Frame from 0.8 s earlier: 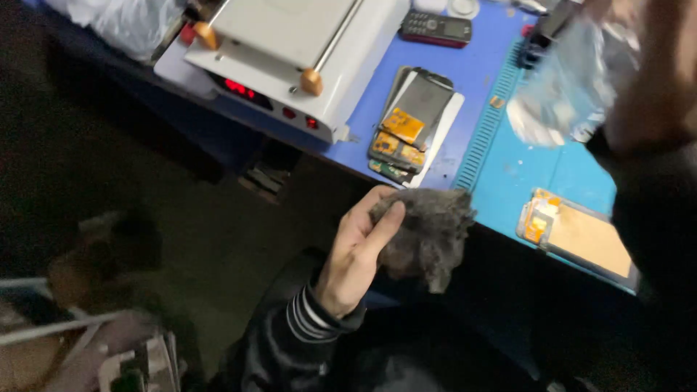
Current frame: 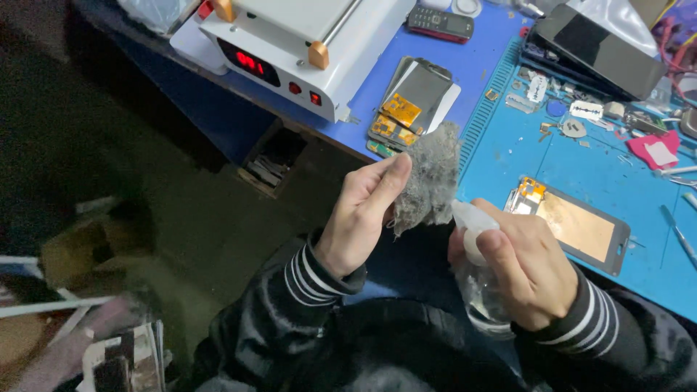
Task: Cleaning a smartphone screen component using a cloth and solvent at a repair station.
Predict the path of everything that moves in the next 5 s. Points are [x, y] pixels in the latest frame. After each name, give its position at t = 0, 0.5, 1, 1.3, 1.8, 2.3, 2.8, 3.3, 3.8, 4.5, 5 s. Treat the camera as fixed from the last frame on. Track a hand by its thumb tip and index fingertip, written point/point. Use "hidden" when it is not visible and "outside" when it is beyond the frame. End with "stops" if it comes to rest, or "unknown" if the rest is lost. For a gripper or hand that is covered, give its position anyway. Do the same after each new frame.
grey cleaning cloth: [427, 180] [422, 203] [460, 204] [532, 256] [582, 343] [633, 345] [664, 295] [603, 265] [576, 244] [601, 253] [597, 250]
clear plastic spray bottle: [482, 278] [497, 156] [512, 24] hidden hidden hidden hidden hidden hidden hidden hidden
left hand: [405, 159]/[384, 197] [407, 182]/[425, 177] [449, 180]/[468, 179] [538, 212]/[542, 232] [595, 307]/[590, 299] [602, 341]/[608, 331] [565, 261]/[577, 217] [533, 257]/[561, 189] [542, 256]/[549, 205] stops

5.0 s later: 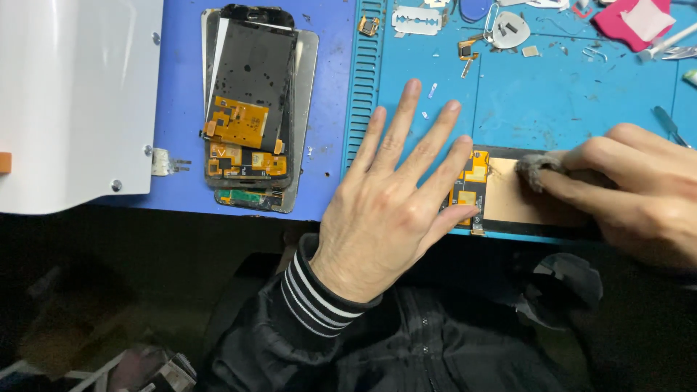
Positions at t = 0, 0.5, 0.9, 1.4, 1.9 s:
right hand: [565, 200]/[525, 166] [564, 202]/[521, 168] [567, 181]/[517, 166] stops

